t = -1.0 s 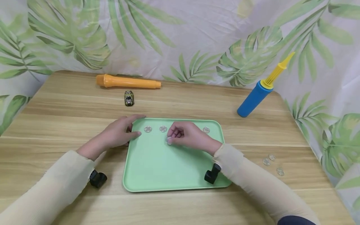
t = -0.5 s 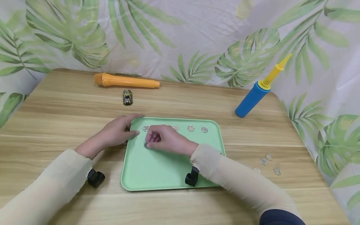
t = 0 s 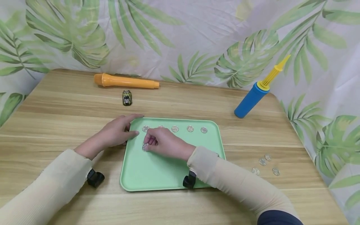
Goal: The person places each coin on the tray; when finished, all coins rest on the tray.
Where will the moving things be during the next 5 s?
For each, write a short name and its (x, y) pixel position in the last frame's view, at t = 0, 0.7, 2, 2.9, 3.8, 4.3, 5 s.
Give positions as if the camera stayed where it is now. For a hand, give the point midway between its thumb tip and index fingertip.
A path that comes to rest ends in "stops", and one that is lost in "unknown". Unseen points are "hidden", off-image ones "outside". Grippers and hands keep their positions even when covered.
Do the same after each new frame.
silver coin: (255, 171) (255, 171) (255, 171) (255, 170) (248, 161) (217, 143) (167, 146)
right hand: (139, 147) (140, 147) (230, 152) (244, 168) (240, 159) (210, 143) (161, 146)

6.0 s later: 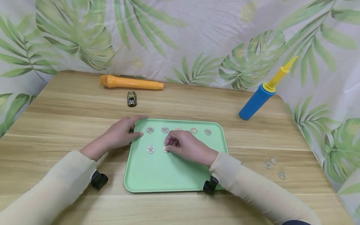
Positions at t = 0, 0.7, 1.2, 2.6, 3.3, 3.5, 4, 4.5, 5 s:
silver coin: (268, 165) (268, 165) hidden (269, 165) (262, 163) (258, 159) (239, 151) (208, 147) (187, 145)
right hand: (160, 148) (191, 146) (232, 150) (257, 161) (254, 163) (250, 159) (230, 150) (202, 145) (181, 145)

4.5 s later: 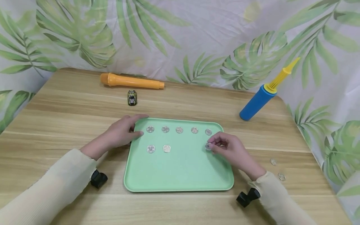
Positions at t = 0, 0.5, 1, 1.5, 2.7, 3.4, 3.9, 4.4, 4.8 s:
silver coin: (209, 147) (187, 145) (179, 147) stops
right hand: (202, 145) (181, 144) (172, 147) (172, 147) (212, 141) (258, 153) (260, 156) (263, 158) (263, 157)

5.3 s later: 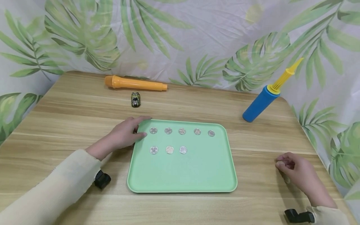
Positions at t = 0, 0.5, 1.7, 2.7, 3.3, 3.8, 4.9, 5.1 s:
silver coin: (277, 162) (262, 150) (204, 148) (199, 151) stops
right hand: (269, 161) (253, 150) (198, 147) (192, 150) (194, 149) (209, 150) (268, 170) (270, 173)

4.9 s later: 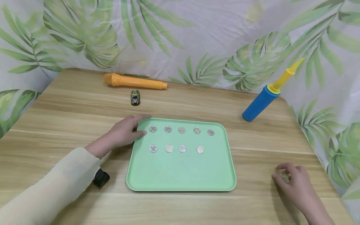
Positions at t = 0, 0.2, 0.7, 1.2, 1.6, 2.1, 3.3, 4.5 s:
silver coin: (285, 179) (285, 179) (282, 178) (283, 177) (282, 178) (278, 178) (219, 152) (213, 151)
right hand: (267, 170) (269, 173) (270, 174) (272, 173) (271, 174) (269, 174) (212, 152) (205, 150)

